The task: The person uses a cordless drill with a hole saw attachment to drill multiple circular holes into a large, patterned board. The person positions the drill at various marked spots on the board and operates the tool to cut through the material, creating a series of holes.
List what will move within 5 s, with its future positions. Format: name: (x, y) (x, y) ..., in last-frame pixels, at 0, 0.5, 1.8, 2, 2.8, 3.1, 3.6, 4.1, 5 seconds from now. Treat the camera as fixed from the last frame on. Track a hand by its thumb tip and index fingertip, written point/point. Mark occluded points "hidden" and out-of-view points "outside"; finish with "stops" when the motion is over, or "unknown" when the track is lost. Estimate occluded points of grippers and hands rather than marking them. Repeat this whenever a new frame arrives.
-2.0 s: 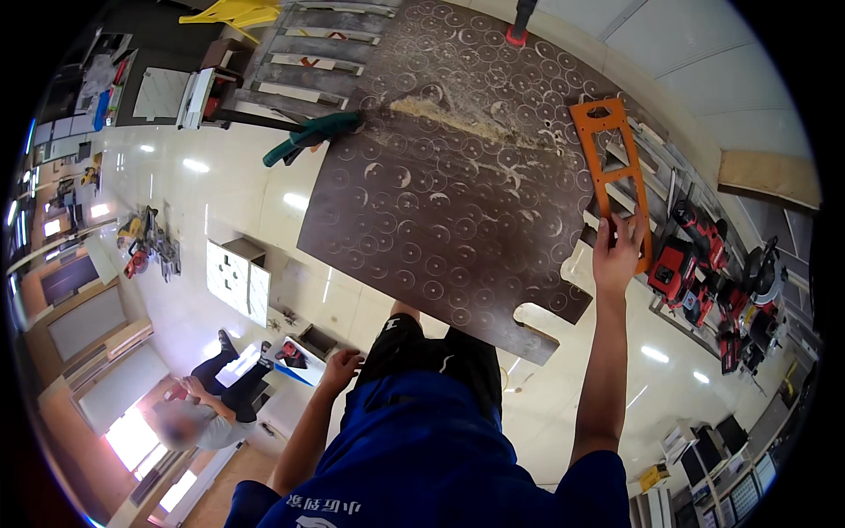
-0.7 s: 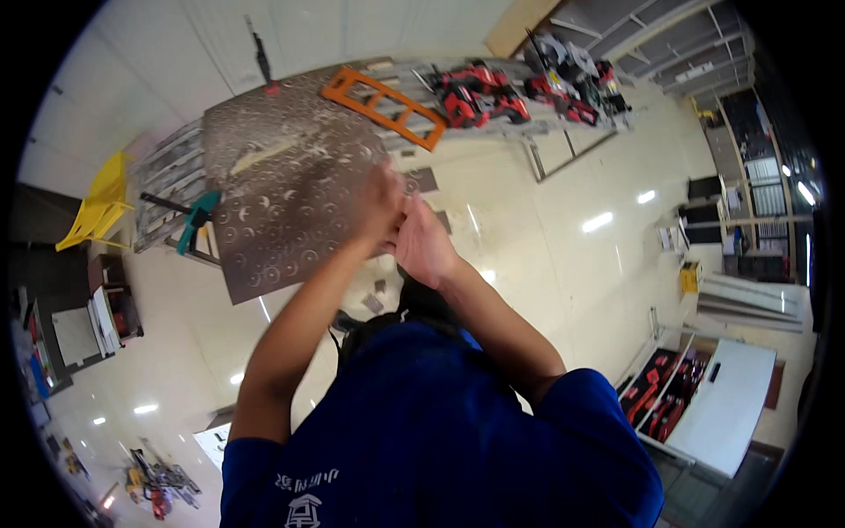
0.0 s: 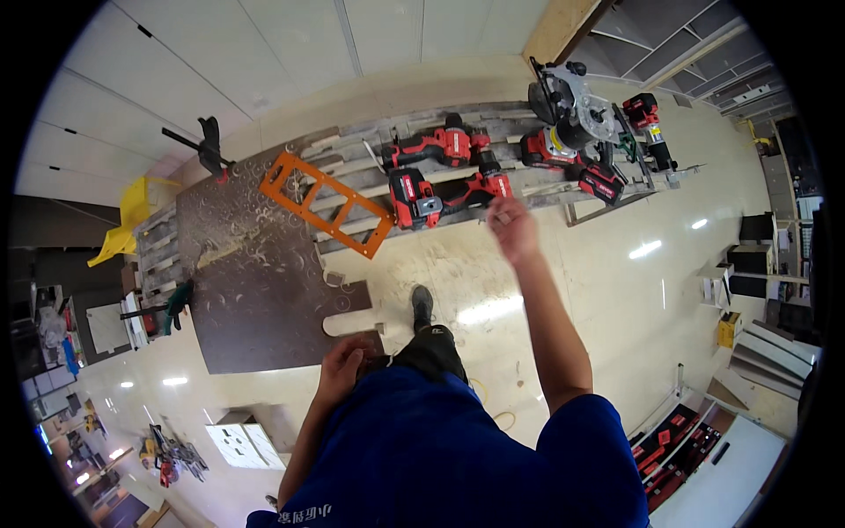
red cordless drill with hole saw: (456, 195) (457, 195) (272, 456) (257, 472) (264, 489) (254, 473) (247, 474) (249, 470) (252, 468)
left hand: (359, 353)/(364, 337) (352, 356)/(355, 346) (266, 418)/(267, 405) (246, 439)/(247, 428) (251, 486)/(247, 477) (268, 491)/(242, 455) (275, 484)/(259, 457) (271, 483)/(257, 453) (186, 470)/(177, 464)
right hand: (510, 203)/(505, 203) (456, 181)/(452, 188) (294, 461)/(296, 443) (278, 473)/(284, 470) (298, 479)/(292, 457) (285, 462)/(271, 448) (265, 464)/(254, 446) (268, 463)/(264, 442) (269, 466)/(263, 445)

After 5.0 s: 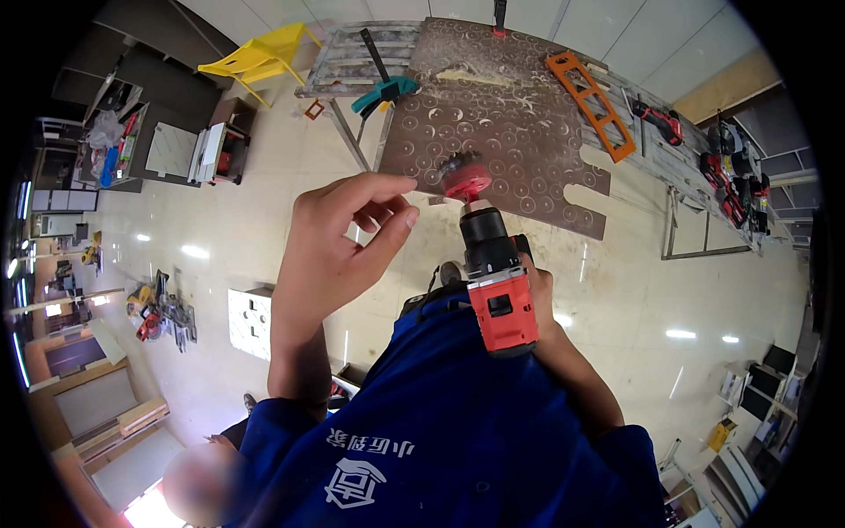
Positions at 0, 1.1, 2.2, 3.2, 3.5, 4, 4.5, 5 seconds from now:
red cordless drill with hole saw: (495, 275) (483, 281) (482, 287) (396, 244) (404, 226) (435, 236) (436, 204) (441, 179)
left hand: (408, 216)/(411, 190) (458, 195)/(468, 178) (456, 200)/(478, 143) (428, 277)/(422, 243) (431, 251)/(424, 227) (446, 251)/(439, 238) (451, 224)/(444, 209) (452, 197)/(446, 182)
right hand: (480, 296)/(497, 260) (476, 299)/(491, 258) (478, 311)/(492, 267) (421, 290)/(412, 235) (465, 285)/(460, 234) (597, 220)/(596, 205) (587, 213)/(588, 205) (594, 216)/(597, 212)

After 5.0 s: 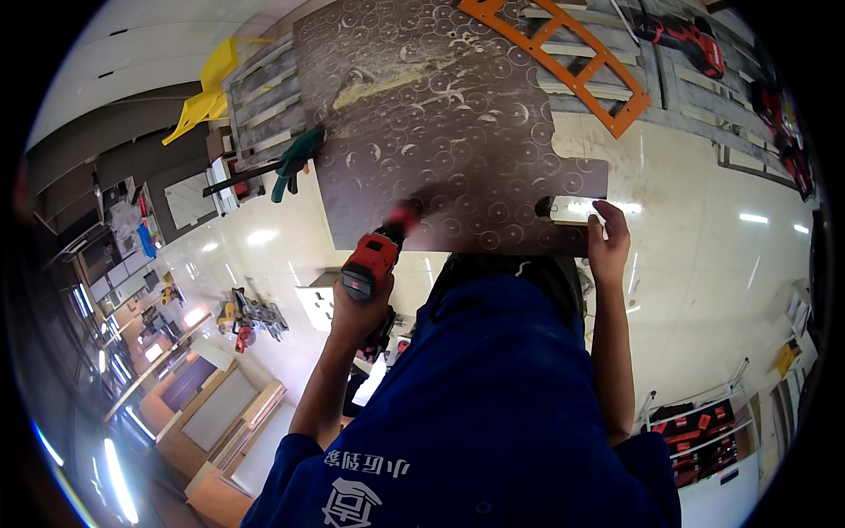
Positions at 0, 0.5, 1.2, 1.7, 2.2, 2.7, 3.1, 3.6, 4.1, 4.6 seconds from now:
red cordless drill with hole saw: (374, 261) (348, 256) (351, 270) (347, 268) (353, 251) (380, 250) (391, 237) (385, 247) (391, 244) (388, 258)
left hand: (389, 279)/(381, 259) (367, 270)/(366, 265) (371, 292)/(371, 271) (369, 292)/(371, 271) (373, 276)/(369, 264) (400, 267)/(389, 248) (416, 256)/(396, 235) (407, 267)/(399, 251) (416, 263)/(393, 228) (408, 276)/(393, 248)
right hand: (592, 215)/(598, 204) (598, 215)/(582, 209) (586, 213)/(573, 210) (583, 214)/(572, 213) (582, 215)/(571, 212) (586, 212)/(574, 210) (610, 211)/(594, 206) (605, 214)/(590, 208) (603, 209)/(600, 200) (593, 213)/(608, 194)

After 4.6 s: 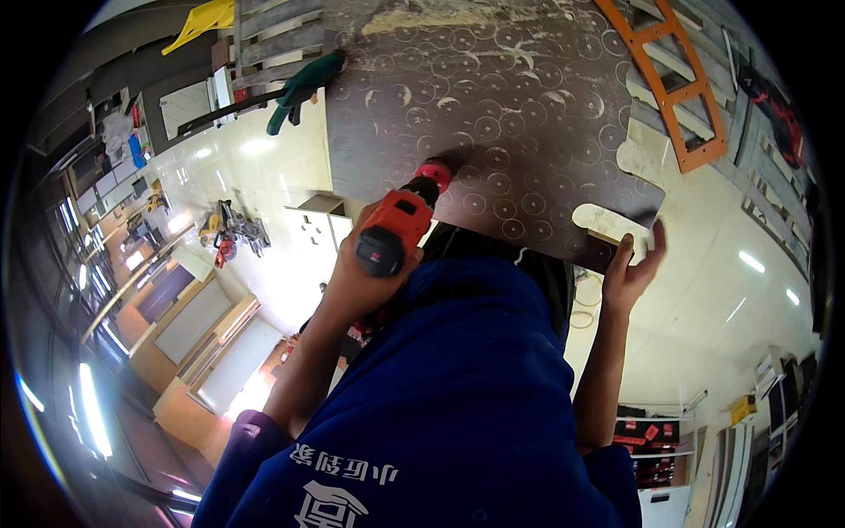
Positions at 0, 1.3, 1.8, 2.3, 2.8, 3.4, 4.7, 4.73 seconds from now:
red cordless drill with hole saw: (396, 228) (378, 232) (368, 230) (371, 239) stops
left hand: (417, 254)/(404, 216) (398, 261)/(397, 252) (388, 258)/(391, 250) (391, 260)/(394, 260) (395, 261)/(399, 256) (392, 268)/(396, 255) (400, 253)/(401, 238) (399, 255)/(400, 240)
right hand: (629, 235)/(650, 222) (615, 208)/(625, 165) (611, 202)/(623, 164) (615, 209)/(624, 159) (610, 205)/(625, 153) (615, 205)/(627, 154) (603, 201)/(638, 146) (602, 201)/(636, 145)

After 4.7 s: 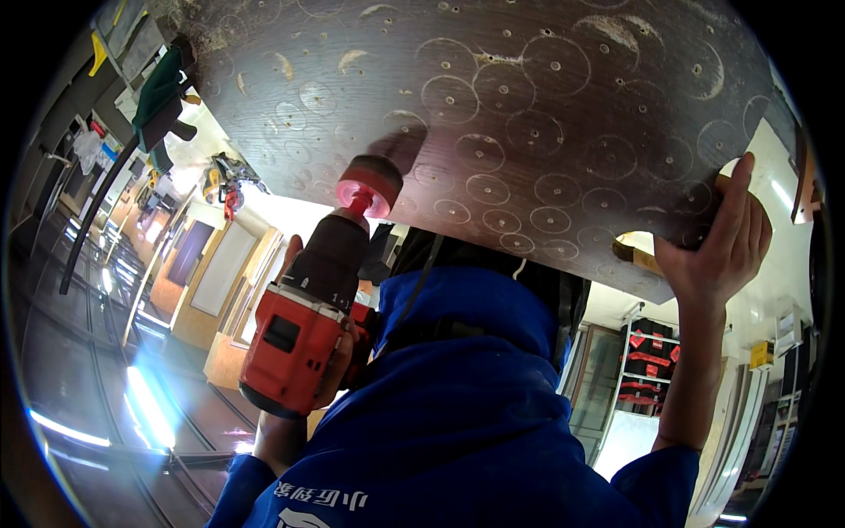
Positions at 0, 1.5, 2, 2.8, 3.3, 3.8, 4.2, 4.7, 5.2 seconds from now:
red cordless drill with hole saw: (309, 314) (319, 302) (316, 306) (391, 332) (398, 335) (409, 332) (361, 298) (327, 300) (327, 314)
left hand: (347, 320)/(346, 294) (352, 322)/(347, 288) (352, 336)/(343, 307) (394, 353)/(333, 258) (396, 346)/(352, 257) (407, 351)/(351, 259) (381, 341)/(367, 306) (356, 328)/(359, 307) (360, 332)/(362, 304)
right hand: (661, 198)/(744, 150) (669, 198)/(747, 153) (677, 200)/(739, 150) (687, 214)/(748, 157) (691, 208)/(754, 158) (690, 209)/(751, 156) (680, 194)/(745, 153) (686, 215)/(735, 152) (697, 206)/(730, 149)

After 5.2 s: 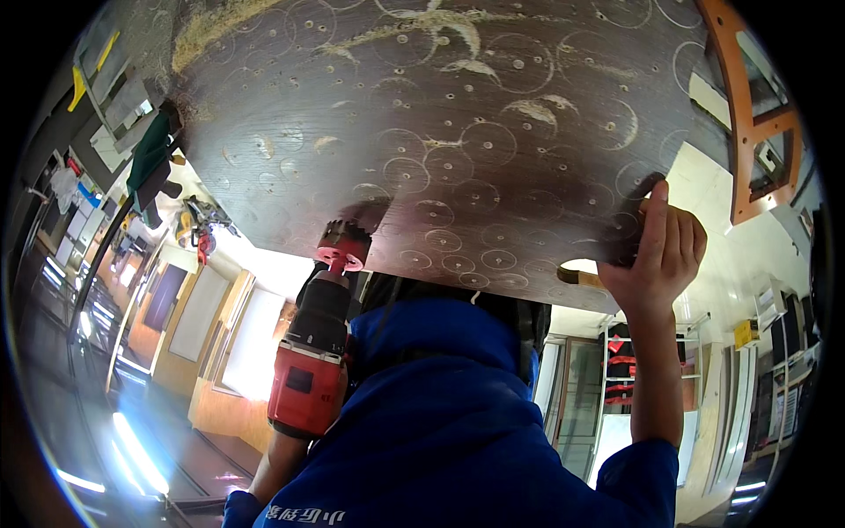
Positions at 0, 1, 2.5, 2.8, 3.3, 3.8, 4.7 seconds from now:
red cordless drill with hole saw: (314, 354) (315, 361) (328, 374) (329, 379) stops
left hand: (345, 368)/(344, 343) (337, 386)/(344, 358) (344, 394)/(346, 368) (345, 395)/(346, 371) (341, 394)/(342, 369) (342, 395)/(341, 371) (338, 387)/(335, 366)
right hand: (635, 225)/(658, 175) (627, 236)/(663, 186) (596, 249)/(662, 196) (598, 255)/(665, 198) (597, 267)/(666, 204) (601, 257)/(669, 204) (595, 256)/(669, 202)

